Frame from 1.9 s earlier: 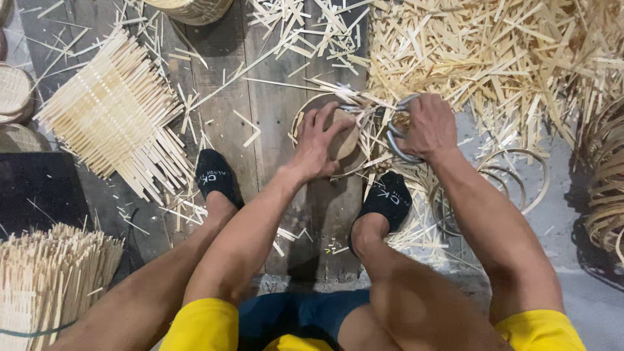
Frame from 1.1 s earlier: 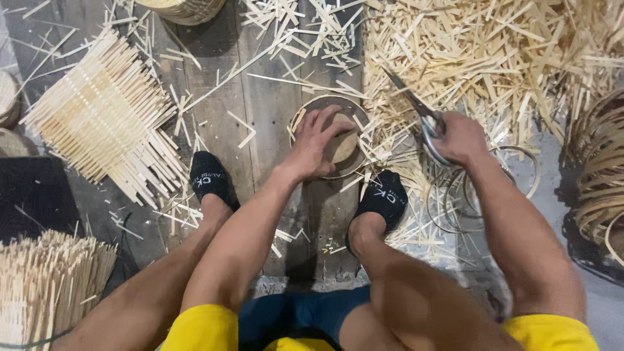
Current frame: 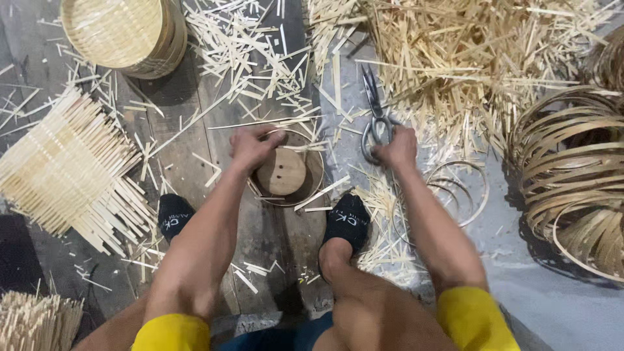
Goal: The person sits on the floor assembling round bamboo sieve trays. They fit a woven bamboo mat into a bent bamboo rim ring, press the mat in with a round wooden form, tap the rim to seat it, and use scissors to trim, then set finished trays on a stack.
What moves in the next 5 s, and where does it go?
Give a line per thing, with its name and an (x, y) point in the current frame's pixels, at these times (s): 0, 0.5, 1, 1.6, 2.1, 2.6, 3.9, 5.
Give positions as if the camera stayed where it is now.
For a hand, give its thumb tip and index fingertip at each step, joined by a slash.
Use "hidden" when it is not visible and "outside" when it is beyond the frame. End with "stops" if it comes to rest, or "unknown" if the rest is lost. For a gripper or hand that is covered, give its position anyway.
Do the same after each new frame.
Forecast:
round wooden form: (284, 170) (297, 174) (295, 169) (296, 165) (290, 156) (319, 163) (349, 181) (300, 160)
round woven bamboo tray: (285, 168) (297, 171) (296, 168) (298, 166) (285, 155) (316, 143) (165, 33) (124, 5)
left hand: (284, 138)/(274, 132) (303, 130)/(289, 127) (267, 160)/(262, 158) (279, 186)/(285, 183) (262, 173)/(257, 157) (314, 154)/(305, 142) (171, 85)/(178, 69) (137, 43)/(132, 18)
right hand: (375, 144)/(386, 121) (327, 151)/(329, 150) (325, 169)/(325, 172) (326, 182)/(326, 189) (350, 161)/(363, 153) (302, 176)/(317, 151) (362, 194)/(357, 172) (322, 164)/(310, 154)

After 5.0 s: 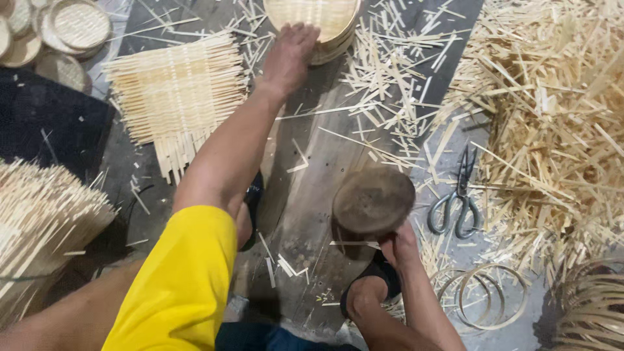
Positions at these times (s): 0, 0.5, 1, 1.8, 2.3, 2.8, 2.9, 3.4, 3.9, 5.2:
round wooden form: (373, 204) (373, 201) (364, 187) (362, 183) (362, 183) hidden hidden hidden hidden hidden
round woven bamboo tray: (312, 10) (310, 25) stops
woven bamboo mat: (177, 93) (177, 93) (169, 79) (145, 66) (162, 82) (375, 187) (368, 190) (368, 187) (370, 192) (361, 215)
bamboo rim ring: (492, 297) (492, 297) (492, 297) (492, 297) (492, 297) (492, 297) (492, 297) (492, 297) (492, 297) (502, 310)
left hand: (308, 45)/(320, 26) (228, 125)/(206, 96) (190, 103)/(190, 98) (97, 42)/(94, 37) (147, 76)/(145, 81) (368, 235)/(368, 215) (382, 257)/(381, 234) (330, 172)/(315, 152) (352, 212)/(371, 200) (362, 235)/(368, 198)
right hand: (392, 219)/(384, 203) (401, 223)/(390, 220) (387, 220)/(375, 223) (407, 226)/(395, 223) (406, 223)/(394, 220) (408, 219)/(405, 210) (401, 219)/(407, 210) (397, 208)/(404, 200) (396, 214)/(403, 204) (460, 315)/(463, 315)

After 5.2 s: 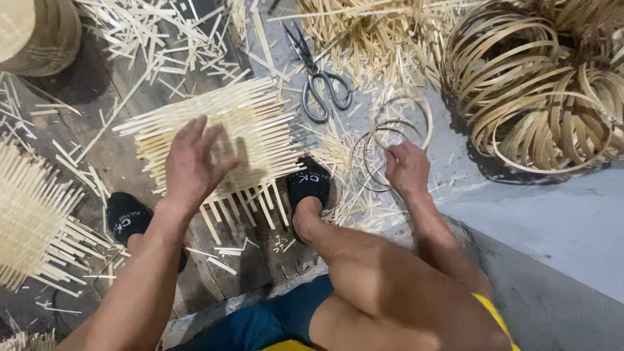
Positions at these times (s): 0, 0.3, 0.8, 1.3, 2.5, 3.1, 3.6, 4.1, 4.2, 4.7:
woven bamboo mat: (219, 144) (209, 136) stops
bamboo rim ring: (403, 122) (281, 148) (253, 176) (228, 210) (193, 109) (222, 130) (225, 130) (228, 130) stops
left hand: (242, 160)/(221, 125) (221, 89)/(240, 84) (201, 114)/(206, 140) (152, 100)/(211, 148) (144, 76)/(155, 86) (184, 138)/(178, 134) (181, 135)/(177, 134) (184, 135)/(180, 133) (184, 133)/(180, 132) (207, 100)/(201, 91)
right hand: (383, 153)/(385, 151) (340, 178)/(333, 163) (266, 75)/(308, 97) (195, 166)/(185, 155) (259, 50)/(267, 70) (263, 111)/(267, 103) (263, 112)/(268, 106) (261, 110)/(267, 105) (260, 111)/(265, 106) (229, 172)/(224, 128)

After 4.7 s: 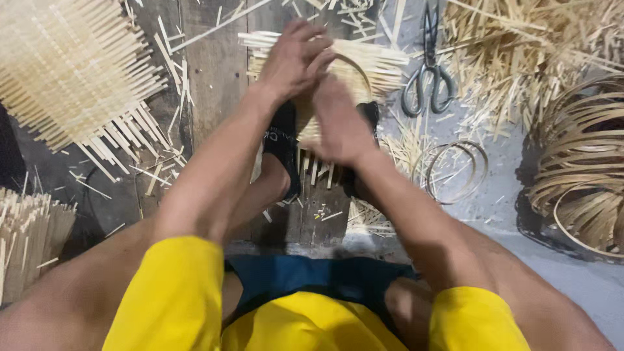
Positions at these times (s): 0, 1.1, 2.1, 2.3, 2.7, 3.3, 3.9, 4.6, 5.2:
large metal scissors: (430, 66) (430, 66) (426, 66) (423, 85) (410, 145) (391, 101) (386, 96) (376, 94) (391, 92)
round wooden form: hidden hidden (311, 98) (313, 93) (325, 99) (331, 100) stops
woven bamboo mat: (327, 93) (325, 95) (321, 92) (320, 88) (334, 95) (341, 96) (340, 100) (342, 106) (337, 101)
bamboo rim ring: (330, 98) (322, 101) (310, 96) (310, 94) (325, 99) (330, 99) stops
left hand: (326, 58)/(323, 46) (338, 54)/(327, 48) (324, 138)/(307, 106) (343, 109)/(323, 64) (351, 124)/(355, 86) (343, 130)/(339, 74) (339, 139)/(344, 82) (343, 138)/(356, 86) (338, 134)/(351, 85)
right hand: (309, 136)/(325, 92) (351, 45)/(350, 47) (407, 102)/(431, 85) (409, 117)/(411, 106) (396, 150)/(405, 138) (388, 125)/(409, 110) (400, 106)/(411, 100) (393, 107)/(408, 96) (399, 107)/(417, 102)

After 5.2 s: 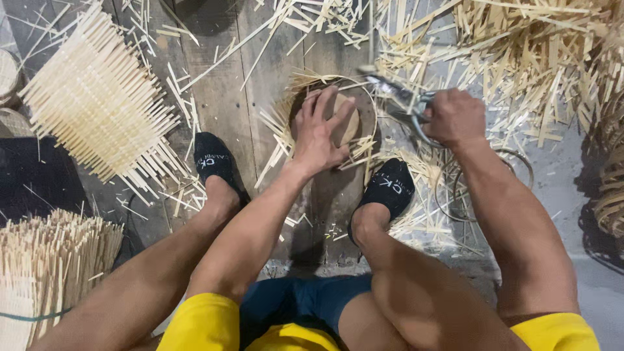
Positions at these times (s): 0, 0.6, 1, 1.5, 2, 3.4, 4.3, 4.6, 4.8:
large metal scissors: (405, 99) (394, 101) (396, 101) (392, 103) (396, 104) (462, 77) stops
round wooden form: (334, 121) (331, 117) (331, 118) (322, 111) (332, 115) (341, 139) (339, 122) (341, 118) (341, 116)
woven bamboo mat: (330, 121) (329, 115) (331, 116) (322, 109) (331, 113) (341, 134) (340, 123) (342, 116) (341, 114)
bamboo rim ring: (333, 121) (329, 117) (330, 117) (321, 109) (331, 113) (341, 134) (340, 123) (342, 116) (341, 114)
left hand: (346, 150)/(353, 100) (359, 139)/(335, 88) (346, 148)/(347, 94) (350, 137)/(328, 83) (347, 150)/(350, 96) (371, 91)/(359, 87) (306, 110)/(309, 111) (325, 136)/(331, 136) (320, 134)/(324, 133)
right hand: (419, 114)/(441, 106) (407, 115)/(435, 103) (417, 110)/(435, 101) (407, 113)/(433, 99) (401, 107)/(425, 92) (376, 125)/(378, 124) (377, 141)/(373, 143) (369, 144)/(369, 148) (371, 139)/(370, 140)

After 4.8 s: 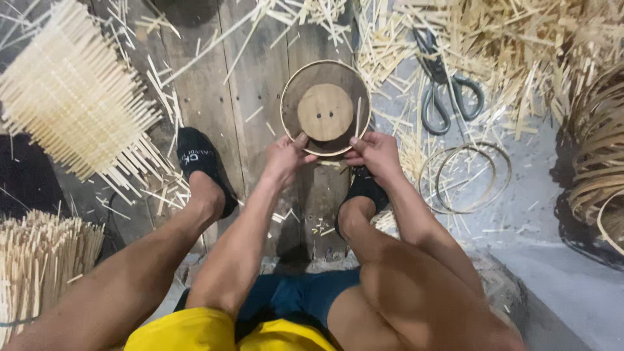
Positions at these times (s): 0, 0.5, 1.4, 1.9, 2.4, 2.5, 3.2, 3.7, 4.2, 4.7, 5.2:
round wooden form: (326, 110) (353, 123) (403, 125) (411, 133) (383, 120) (346, 100) (329, 83) hidden hidden hidden hidden
woven bamboo mat: (326, 108) (346, 106) (305, 55) hidden hidden hidden hidden hidden hidden hidden hidden
bamboo rim ring: (326, 108) (346, 106) (305, 55) hidden hidden hidden hidden hidden hidden hidden hidden
woven bamboo mat: (70, 96) (70, 96) (70, 96) (70, 96) (70, 96) (70, 96) (58, 65) (227, 25) (319, 92) (322, 92) (306, 101)
left hand: (305, 128)/(309, 127) (318, 111)/(320, 102) (294, 111)/(306, 87) unknown
right hand: (356, 133)/(355, 135) (365, 127)/(362, 109) (428, 131)/(414, 107) (436, 137)/(422, 118) (412, 115)/(389, 103) (371, 98)/(360, 87) (362, 93)/(354, 104) (396, 97)/(379, 88) (372, 109)/(371, 94) (373, 111)/(375, 94) (441, 147)/(448, 143)

